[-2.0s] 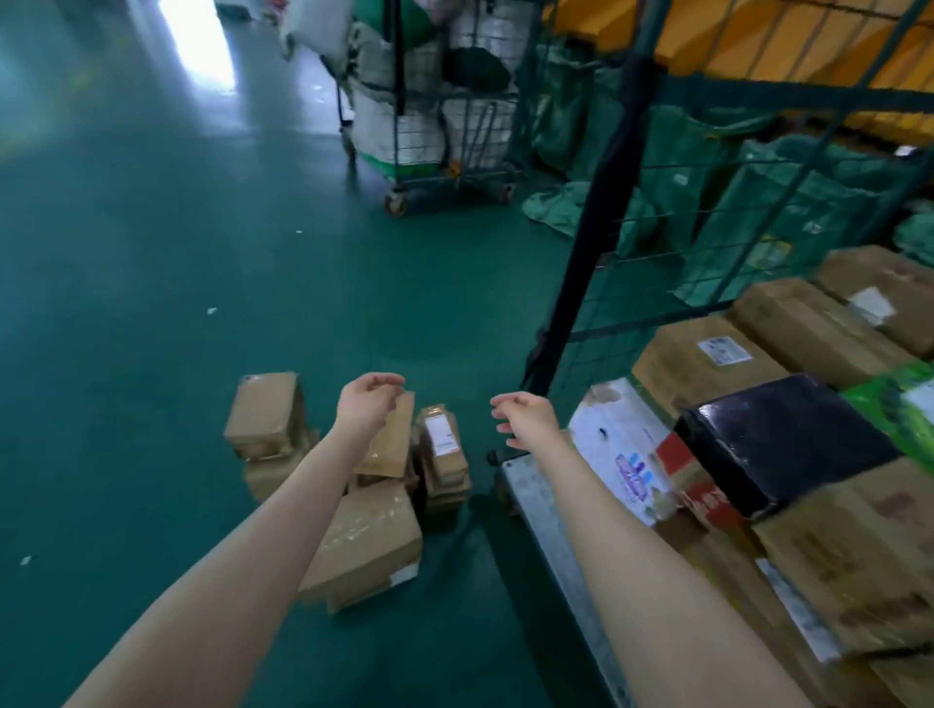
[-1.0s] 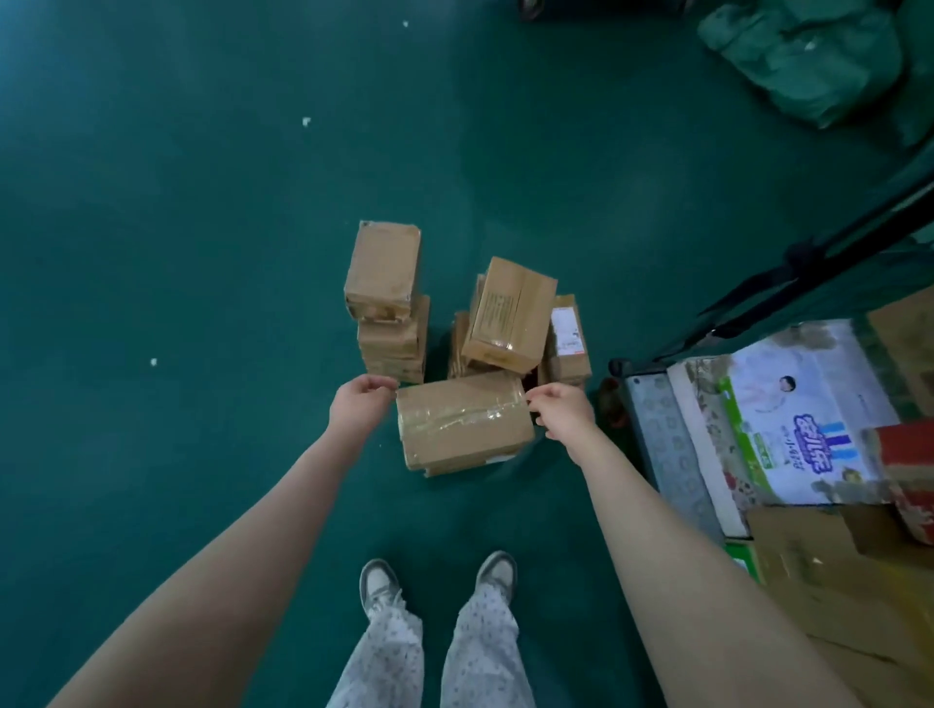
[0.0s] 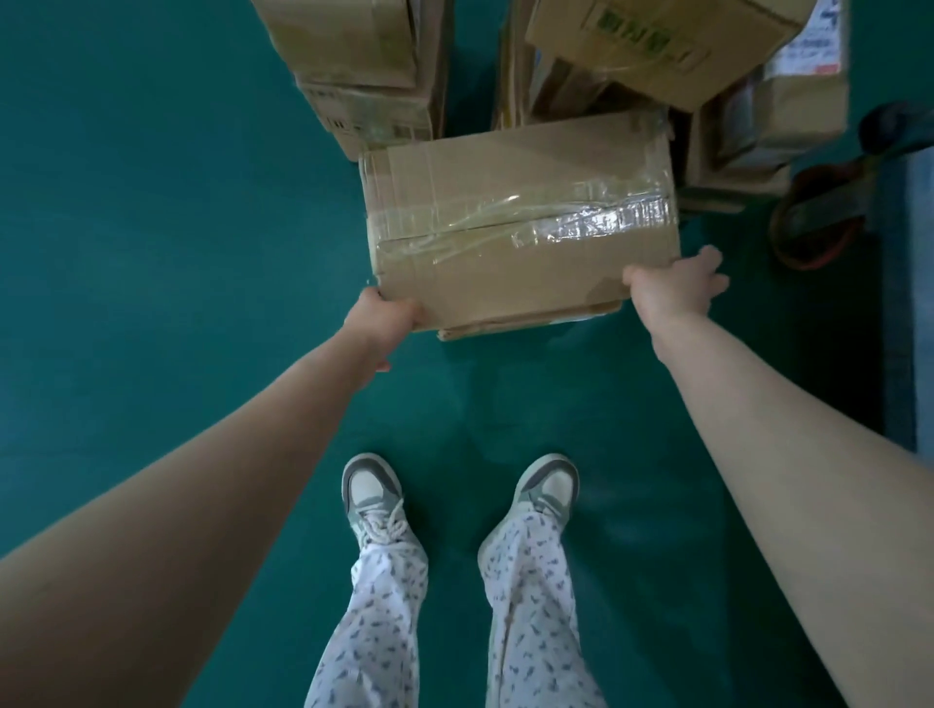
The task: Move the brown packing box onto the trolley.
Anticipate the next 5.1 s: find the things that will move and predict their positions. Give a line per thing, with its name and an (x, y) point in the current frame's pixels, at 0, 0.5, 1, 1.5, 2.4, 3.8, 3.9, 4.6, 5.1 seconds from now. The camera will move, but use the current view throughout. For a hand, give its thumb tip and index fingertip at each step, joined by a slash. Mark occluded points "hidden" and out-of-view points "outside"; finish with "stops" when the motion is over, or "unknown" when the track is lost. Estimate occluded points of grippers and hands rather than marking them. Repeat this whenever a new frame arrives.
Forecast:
plain brown box with clear tape: (521, 222) (514, 291) (608, 208) hidden hidden hidden hidden hidden hidden
left hand: (414, 309)/(396, 299) (387, 265)/(354, 268) outside unknown
right hand: (637, 276)/(695, 252) (652, 278)/(688, 267) outside unknown

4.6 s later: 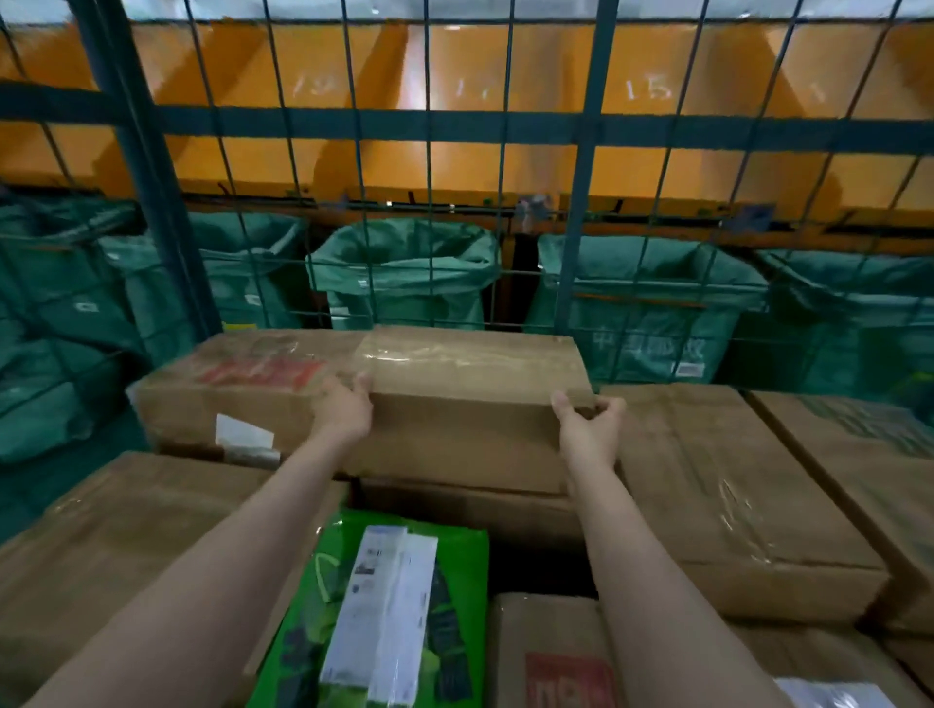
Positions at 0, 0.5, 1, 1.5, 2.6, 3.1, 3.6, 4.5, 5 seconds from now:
plain brown box with clear tape: (467, 409) (467, 404) (462, 409) (443, 423) stops
left hand: (360, 370)/(331, 374) (389, 369)/(358, 339) (309, 413)/(305, 383) unknown
right hand: (555, 392)/(584, 400) (562, 399)/(619, 389) (534, 464)/(567, 449) unknown

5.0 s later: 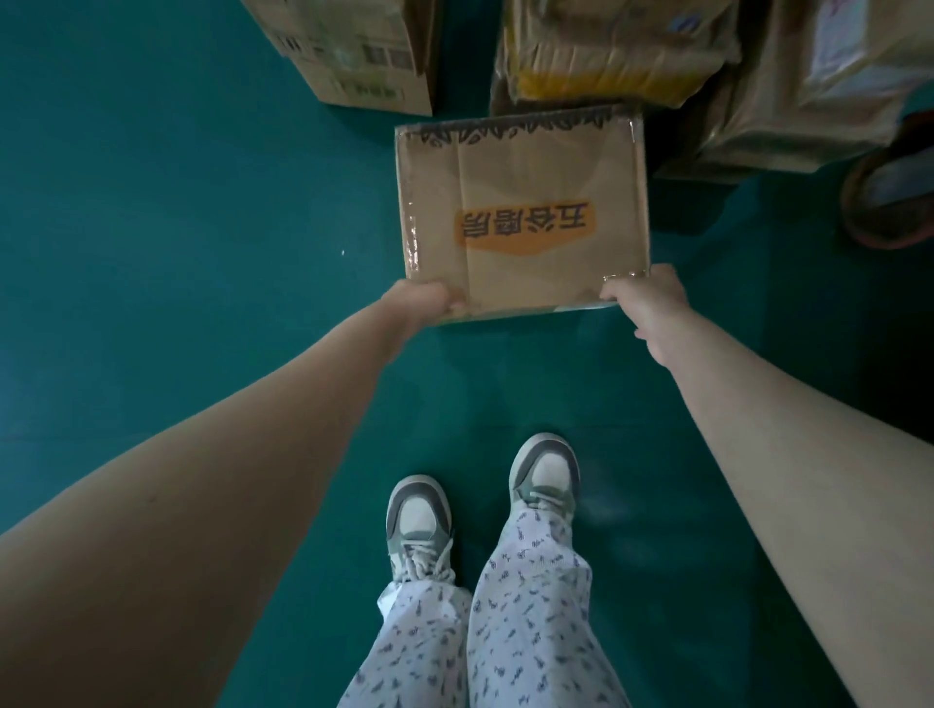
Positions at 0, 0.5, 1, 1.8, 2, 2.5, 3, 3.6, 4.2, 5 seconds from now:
brown box with orange logo: (522, 216) (582, 285) outside hidden hidden hidden hidden hidden hidden hidden
left hand: (454, 300)/(423, 292) (492, 236)/(424, 235) unknown
right hand: (609, 295)/(631, 279) (732, 302)/(777, 300) unknown

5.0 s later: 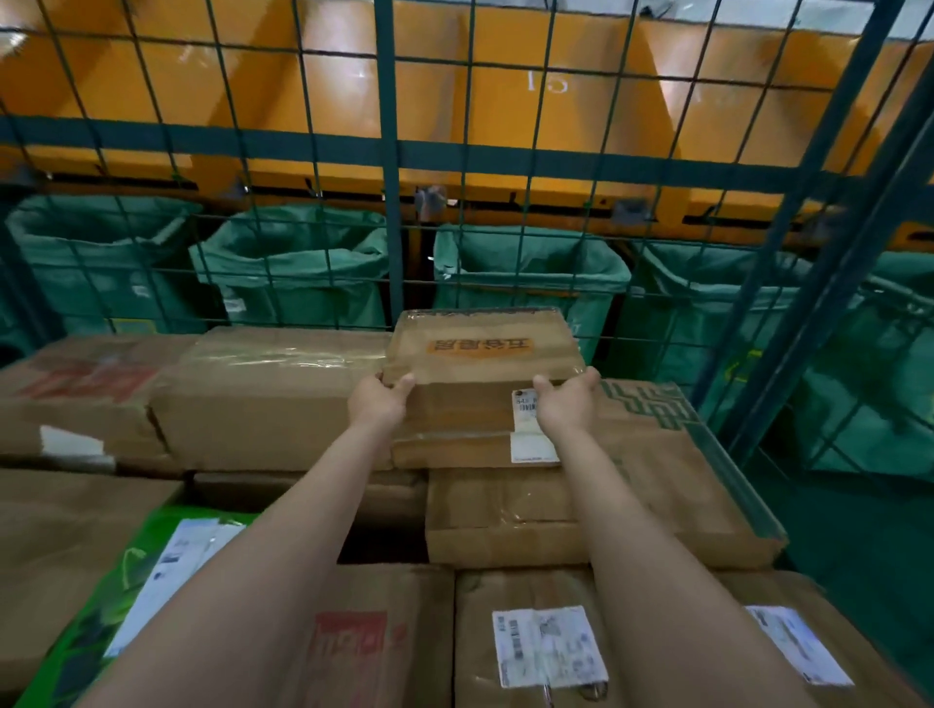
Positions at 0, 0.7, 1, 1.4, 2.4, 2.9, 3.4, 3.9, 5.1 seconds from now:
left hand: (407, 370)/(392, 382) (368, 420)/(359, 387) (204, 458)/(207, 416) unknown
right hand: (541, 374)/(590, 369) (463, 436)/(494, 385) (426, 492)/(471, 413) outside/(54, 633) unknown

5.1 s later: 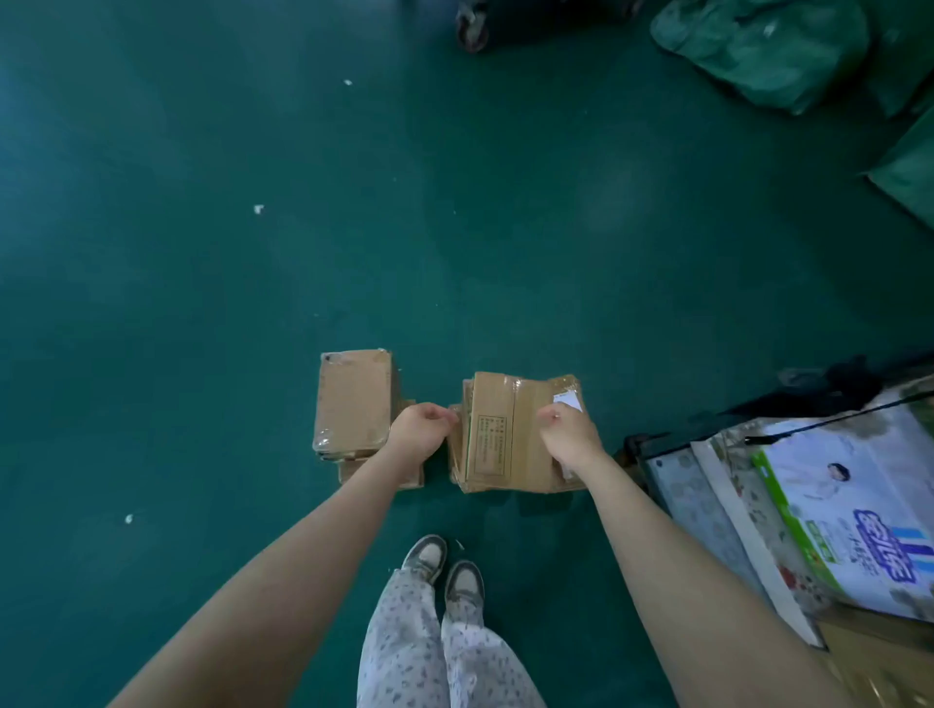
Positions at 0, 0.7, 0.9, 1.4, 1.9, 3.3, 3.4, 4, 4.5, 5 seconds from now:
small brown box with green print: (514, 432) (508, 434) (510, 424) (561, 341) (729, 279) hidden hidden hidden hidden hidden
left hand: (444, 420)/(458, 423) (485, 452)/(476, 434) (494, 441)/(480, 423) (538, 358)/(523, 334) (661, 310)/(650, 228) unknown
right hand: (548, 416)/(535, 415) (526, 460)/(540, 448) (524, 447)/(546, 434) (574, 377)/(611, 361) (742, 353)/(811, 352) unknown

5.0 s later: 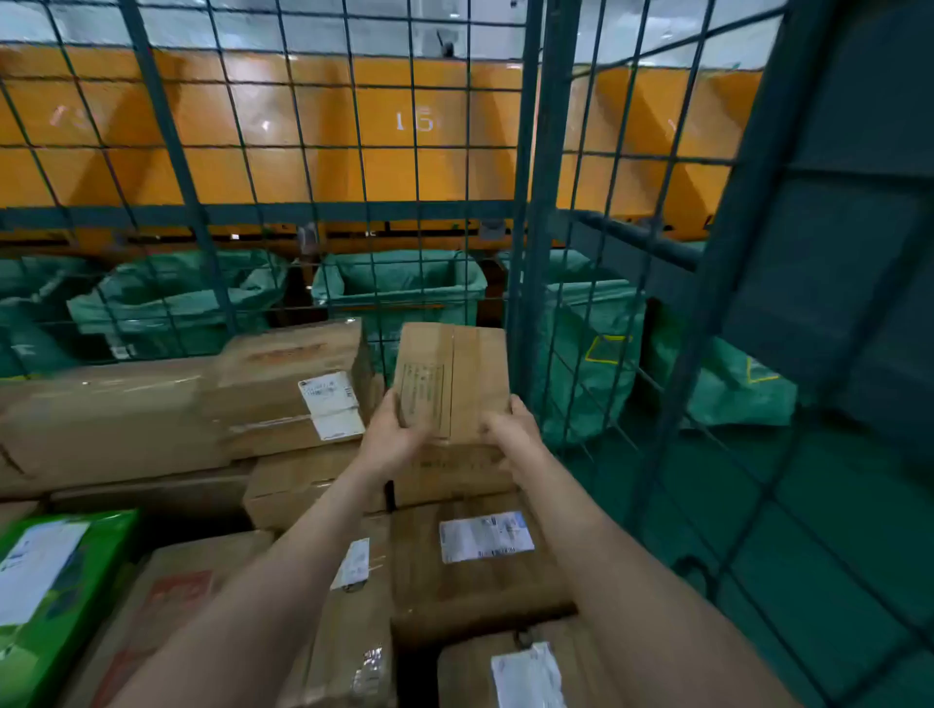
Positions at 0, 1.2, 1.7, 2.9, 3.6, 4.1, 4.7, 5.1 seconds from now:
small brown box with green print: (451, 384) (440, 372) (426, 373) (451, 368) (446, 366) (443, 368) (443, 368) hidden
left hand: (438, 411)/(414, 381) (425, 396)/(424, 359) (425, 407)/(410, 368) (410, 377)/(414, 353) (405, 393)/(396, 351) (299, 422)/(322, 397) outside unknown
right hand: (482, 417)/(489, 393) (442, 391)/(449, 383) (461, 396)/(451, 375) (485, 387)/(510, 360) (477, 403)/(477, 387) (374, 402)/(372, 382) outside unknown

